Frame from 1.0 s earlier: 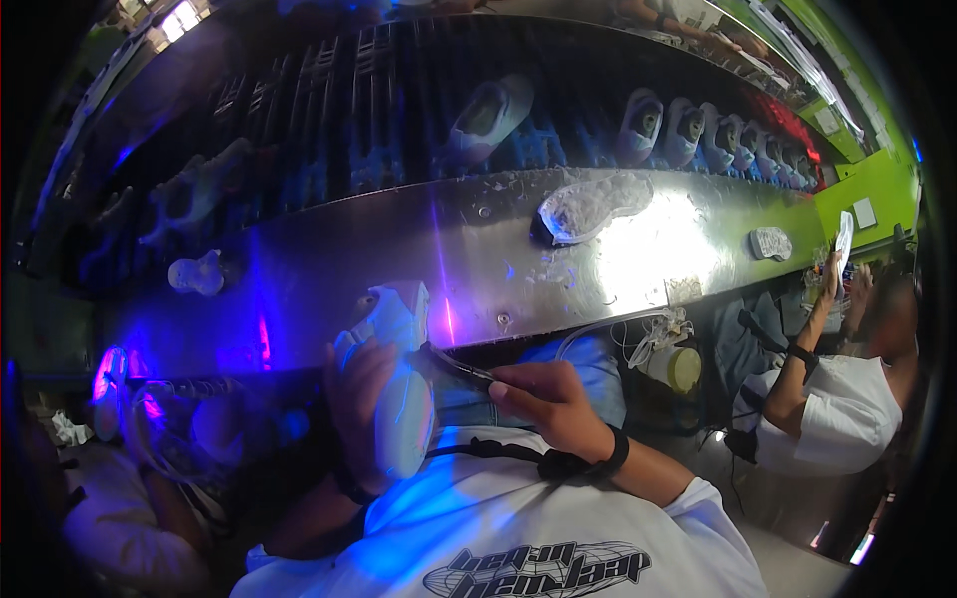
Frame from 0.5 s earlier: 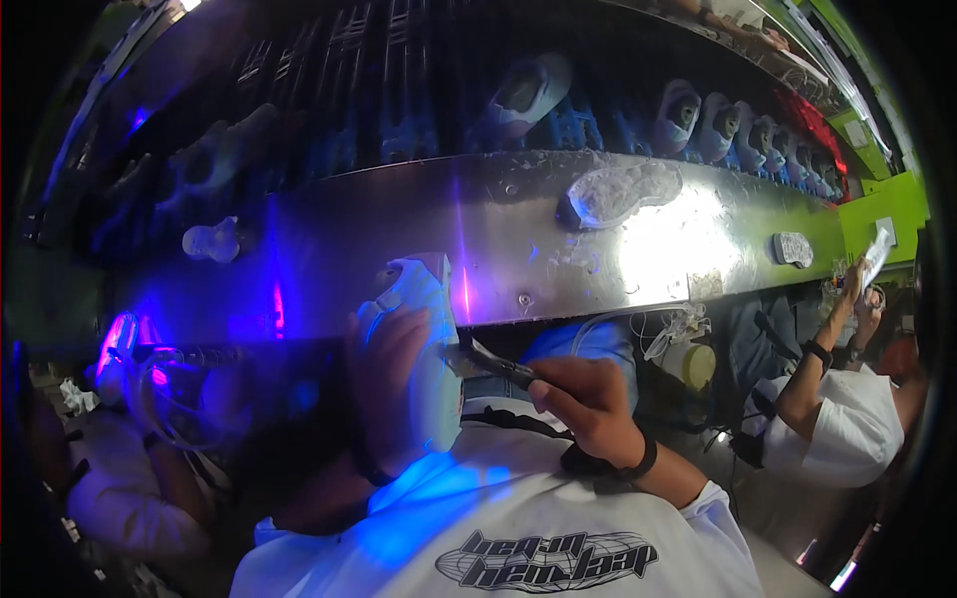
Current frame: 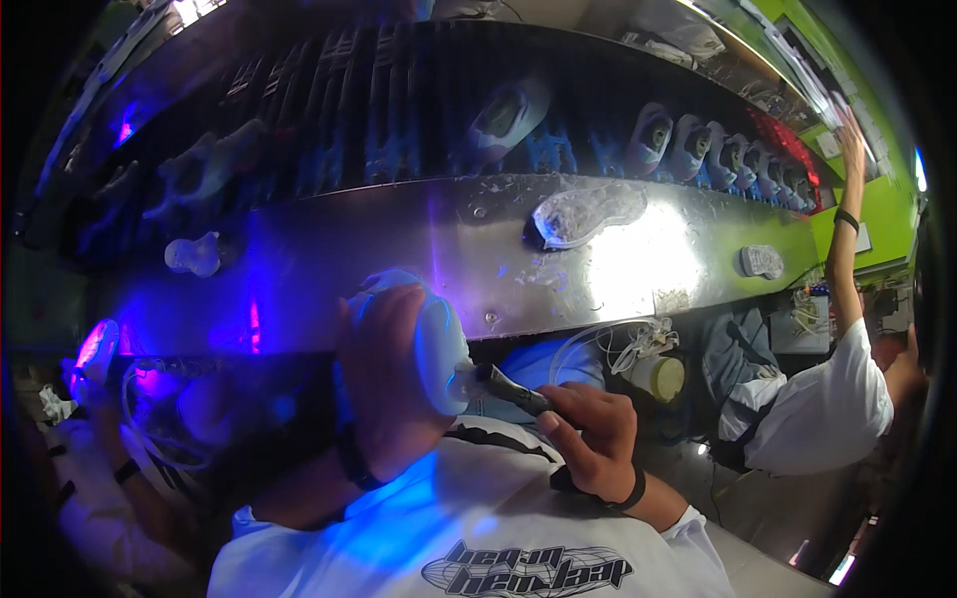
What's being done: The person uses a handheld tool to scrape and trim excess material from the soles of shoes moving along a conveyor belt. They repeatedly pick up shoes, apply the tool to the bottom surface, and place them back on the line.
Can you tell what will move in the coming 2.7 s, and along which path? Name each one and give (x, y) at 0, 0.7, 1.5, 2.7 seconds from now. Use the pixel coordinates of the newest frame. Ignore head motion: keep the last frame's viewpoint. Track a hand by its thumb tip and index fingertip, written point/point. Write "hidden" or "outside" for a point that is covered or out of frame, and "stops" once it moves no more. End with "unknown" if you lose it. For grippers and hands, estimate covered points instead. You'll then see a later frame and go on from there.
white sneaker: (423, 341) (455, 288) (399, 237) (437, 343)
black-handled brush tool: (511, 390) (536, 306) (466, 272) (515, 255)
left hand: (450, 362)/(423, 293) (439, 325)/(443, 239) (424, 296)/(413, 231) (426, 414)/(404, 274)
right hand: (544, 418)/(537, 394) (585, 330)/(578, 300) (488, 298)/(482, 275) (546, 290)/(537, 276)

